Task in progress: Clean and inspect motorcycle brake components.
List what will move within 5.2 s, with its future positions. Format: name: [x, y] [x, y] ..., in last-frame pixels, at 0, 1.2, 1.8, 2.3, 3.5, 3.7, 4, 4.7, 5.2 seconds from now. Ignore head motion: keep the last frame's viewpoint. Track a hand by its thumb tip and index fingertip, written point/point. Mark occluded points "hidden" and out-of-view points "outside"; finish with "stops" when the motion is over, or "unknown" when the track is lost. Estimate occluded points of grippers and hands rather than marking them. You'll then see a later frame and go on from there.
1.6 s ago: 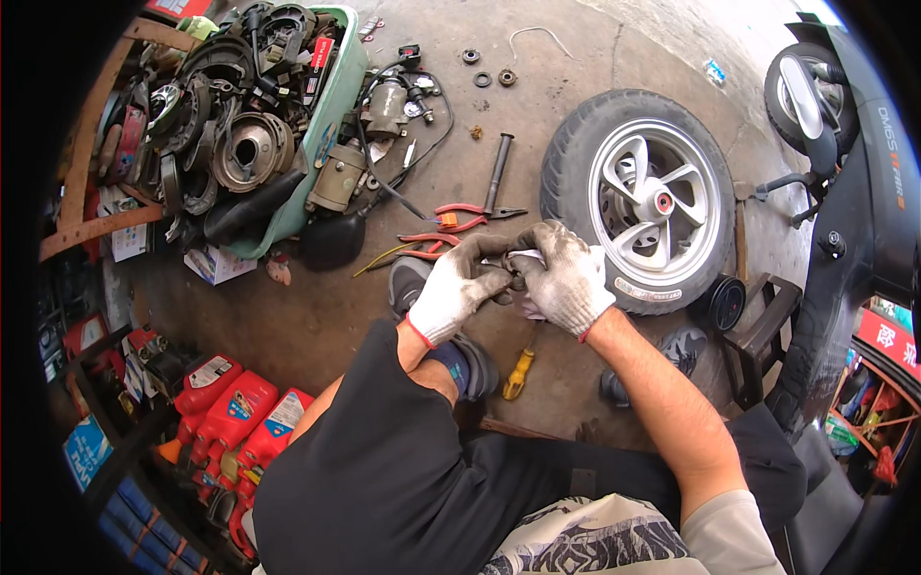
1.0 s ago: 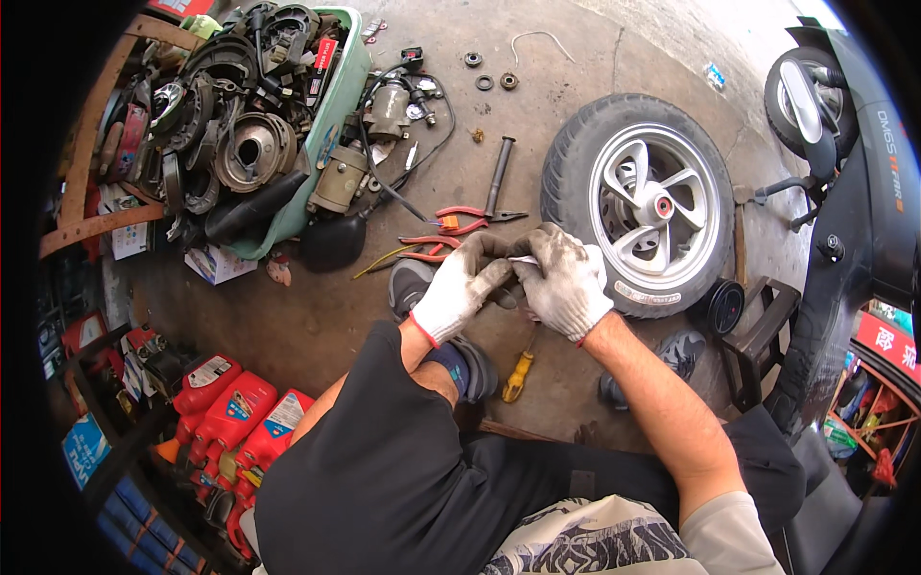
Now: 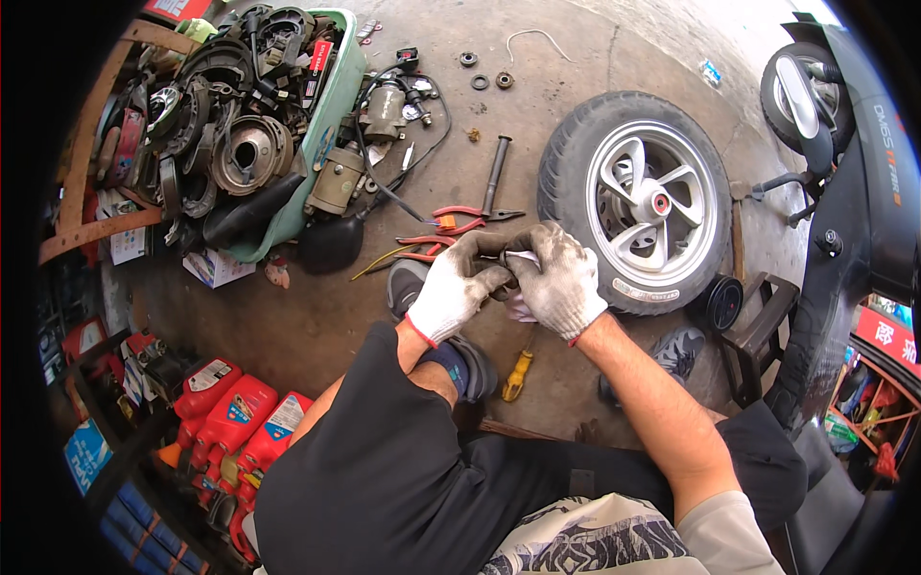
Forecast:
white-pink cleaning rag: [518, 305] [530, 316] [529, 265] [544, 277] [515, 270] [512, 269] [529, 306] [519, 270] [555, 341]
small dark metal bushing: [502, 259] [495, 267] [484, 262] [490, 251] [504, 258] [503, 259] [504, 262] stops
left hand: [505, 264]/[509, 241] [486, 246]/[515, 262] [471, 250]/[506, 256] [466, 237]/[496, 233] [492, 254]/[506, 284] [497, 258]/[507, 289] [505, 257]/[508, 284] [497, 251]/[514, 288] [510, 266]/[513, 268]
right hand: [517, 261]/[524, 250] [518, 279]/[513, 258] [566, 242]/[559, 233] [587, 252]/[577, 256] [518, 271]/[511, 250] [511, 275]/[504, 252] [513, 262]/[525, 239] [519, 274]/[524, 252] [531, 291]/[540, 288]

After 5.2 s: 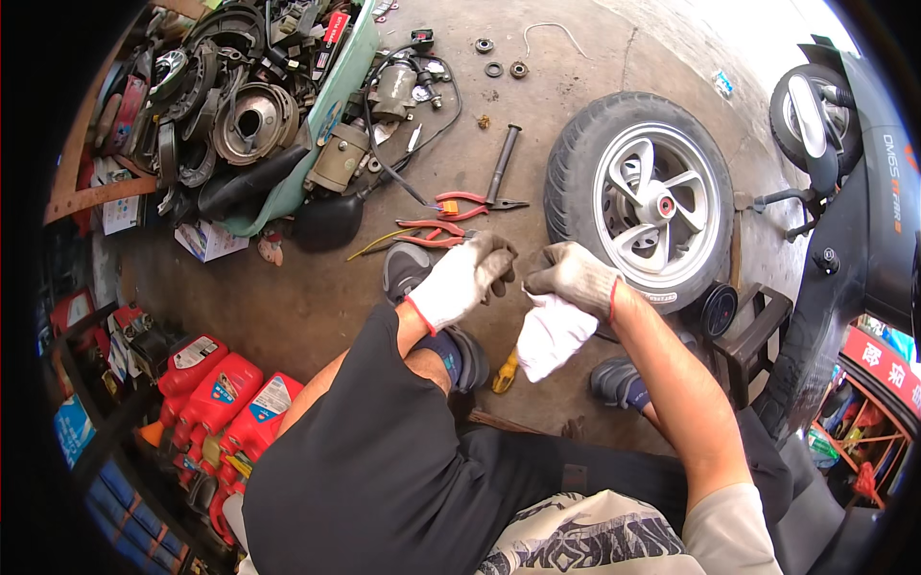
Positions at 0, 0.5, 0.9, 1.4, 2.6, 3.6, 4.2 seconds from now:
white-pink cleaning rag: [551, 335] [544, 320] [539, 308] [536, 279] [531, 309] [527, 263] [532, 320]
left hand: [511, 256]/[513, 259] [516, 259]/[521, 265] [514, 273]/[512, 257] [515, 265]/[518, 248] [515, 275]/[515, 248] [509, 266]/[514, 241] [510, 281]/[529, 257]
right hand: [530, 284]/[538, 280] [526, 270]/[531, 247] [522, 262]/[537, 250] [535, 266]/[554, 257] [517, 262]/[530, 257] [528, 267]/[535, 248] [527, 266]/[519, 273]

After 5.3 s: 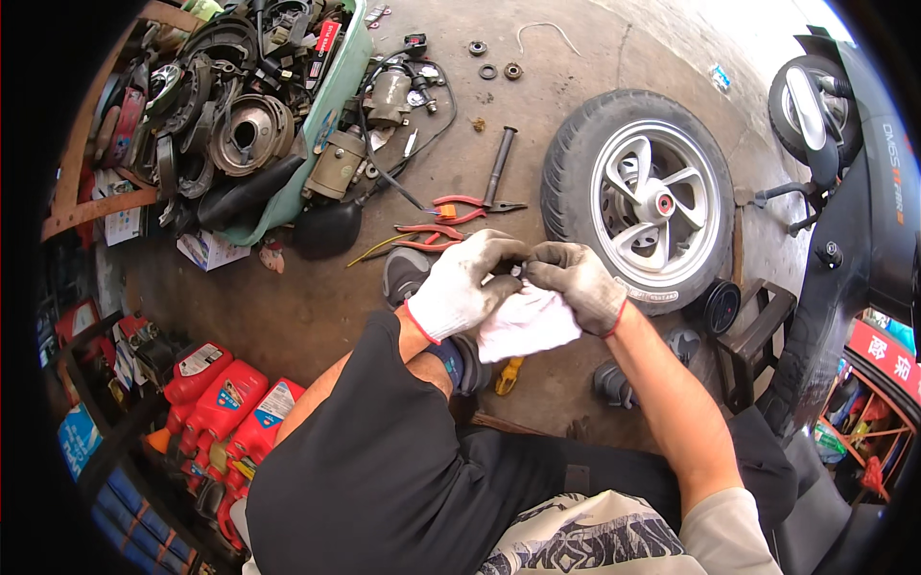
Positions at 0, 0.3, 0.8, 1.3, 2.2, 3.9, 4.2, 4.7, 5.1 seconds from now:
white-pink cleaning rag: [527, 322] [546, 310] [534, 314] [551, 287] [559, 278] [534, 311] [533, 312] [531, 326] [520, 338]
small dark metal bushing: [515, 269] [525, 266] [522, 262] [516, 262] [513, 260] [516, 271] [513, 275] [511, 282] [497, 250]
left hand: [514, 283]/[525, 249] [523, 280]/[536, 253] [519, 284]/[525, 239] [518, 279]/[521, 250] [518, 274]/[520, 244] [515, 291]/[521, 252] [514, 297]/[521, 254] [511, 303]/[515, 270] [501, 269]/[498, 244]
right hand: [531, 270]/[522, 263] [555, 257]/[540, 255] [536, 265]/[523, 262] [548, 266]/[548, 253] [559, 254]/[563, 247] [537, 277]/[536, 269] [538, 278]/[539, 270] [526, 287]/[523, 282] [532, 293]/[521, 290]

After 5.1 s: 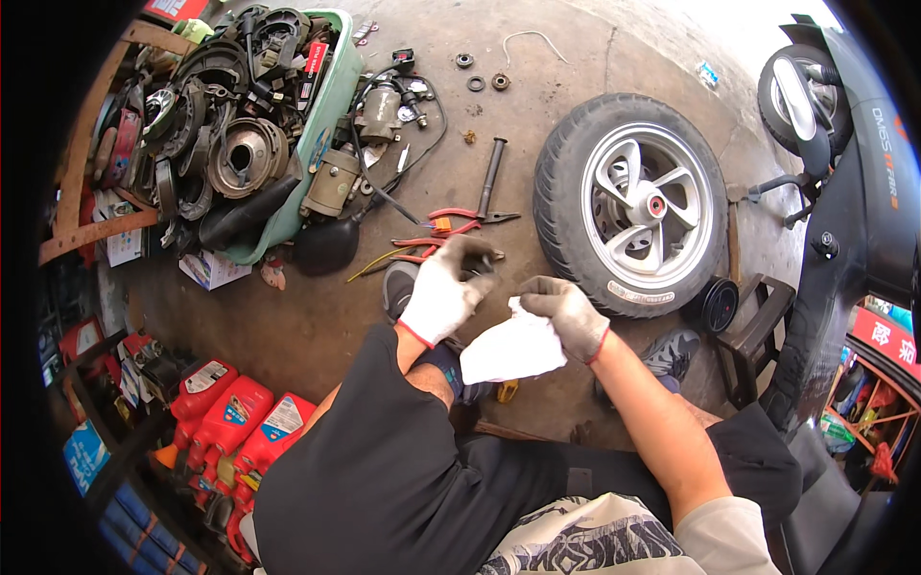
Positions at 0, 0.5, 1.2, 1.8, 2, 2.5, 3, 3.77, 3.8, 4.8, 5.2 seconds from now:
white-pink cleaning rag: [512, 346] [511, 371] [557, 371] [557, 371] [557, 371] [557, 371] [557, 371] [557, 371] [557, 371] [557, 371] [601, 376]
small dark metal bushing: [482, 262] [419, 224] hidden hidden hidden hidden hidden hidden hidden hidden hidden
small metal spacer sleeve: hidden hidden hidden hidden [649, 468] [649, 468] [649, 468] hidden hidden hidden [836, 349]
left hand: [487, 280]/[483, 256] [401, 225]/[423, 219] [424, 236]/[434, 227] outside [676, 13]/[667, 18] [643, 28]/[635, 30] [594, 56]/[592, 62] [680, 151]/[652, 148] [679, 153]/[653, 154] [560, 335]/[549, 318] [587, 377]/[578, 364]
right hand: [520, 302]/[510, 299] [512, 350]/[517, 350] [646, 355]/[644, 334] [683, 515]/[679, 507] [589, 493]/[585, 488] [618, 468]/[615, 465] [623, 468]/[628, 468] [636, 447]/[633, 454] [638, 448]/[635, 455] [781, 360]/[787, 346] [828, 358]/[840, 335]

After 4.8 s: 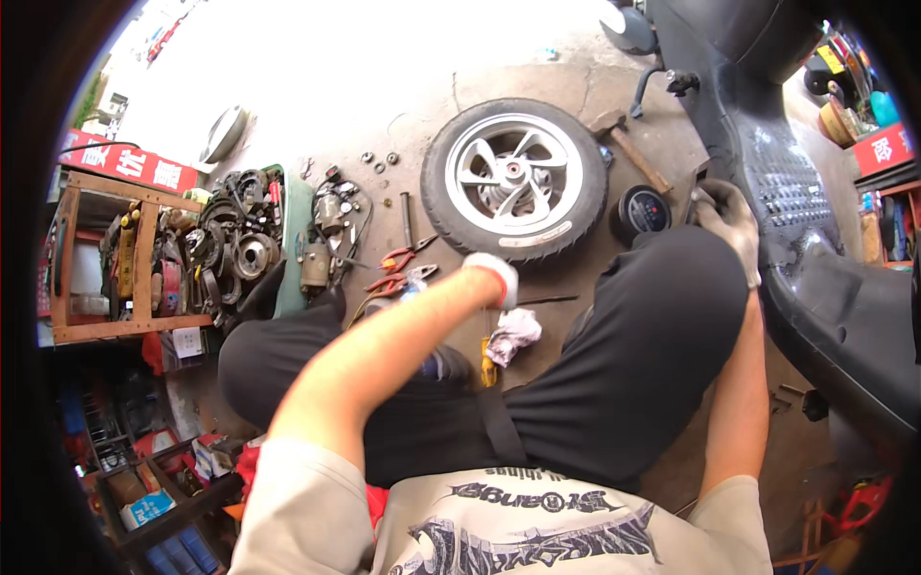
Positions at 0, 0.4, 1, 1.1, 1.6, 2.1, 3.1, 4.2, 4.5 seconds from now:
white-pink cleaning rag: [512, 335] [548, 323] [573, 121] [570, 133] [584, 202] [559, 162] [574, 193] [550, 141] [543, 131]
small metal spacer sleeve: hidden [651, 118] [602, 141] [582, 148] [568, 155] [586, 140] hidden [579, 137] hidden
left hand: [500, 305]/[493, 298] [539, 331]/[534, 326] [582, 157]/[589, 145] [585, 160]/[583, 143] [566, 138]/[589, 145] [534, 123]/[557, 132] [567, 140]/[576, 137] [553, 137]/[567, 129] [569, 145]/[568, 131]
right hand: [701, 204]/[706, 191] [669, 137]/[660, 109] [609, 149]/[620, 137] [603, 156]/[611, 142] [594, 175]/[582, 149] [605, 138]/[598, 135] [593, 181]/[591, 159] [597, 129]/[600, 145] [589, 148]/[596, 150]

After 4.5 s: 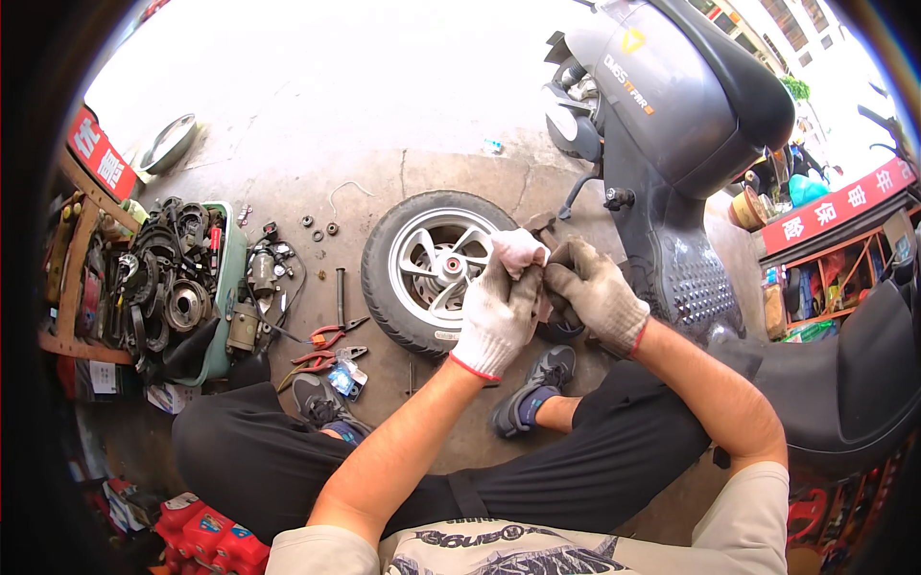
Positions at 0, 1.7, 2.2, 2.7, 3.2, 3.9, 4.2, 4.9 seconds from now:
white-pink cleaning rag: [520, 256] [515, 247] [521, 269] [523, 285] [515, 245] [523, 284] [527, 284] [520, 307]
left hand: [533, 267]/[534, 253] [530, 269]/[525, 251] [527, 256]/[525, 251] [520, 258]/[530, 260] [533, 262]/[525, 242] [512, 242]/[530, 253] [522, 245]/[538, 261] [518, 257]/[534, 263]
right hand: [548, 269]/[551, 270] [545, 278]/[550, 259] [544, 274]/[551, 261] [542, 276]/[540, 259] [545, 274]/[548, 264] [556, 256]/[557, 259] [561, 247]/[553, 274] [539, 284]/[542, 270]

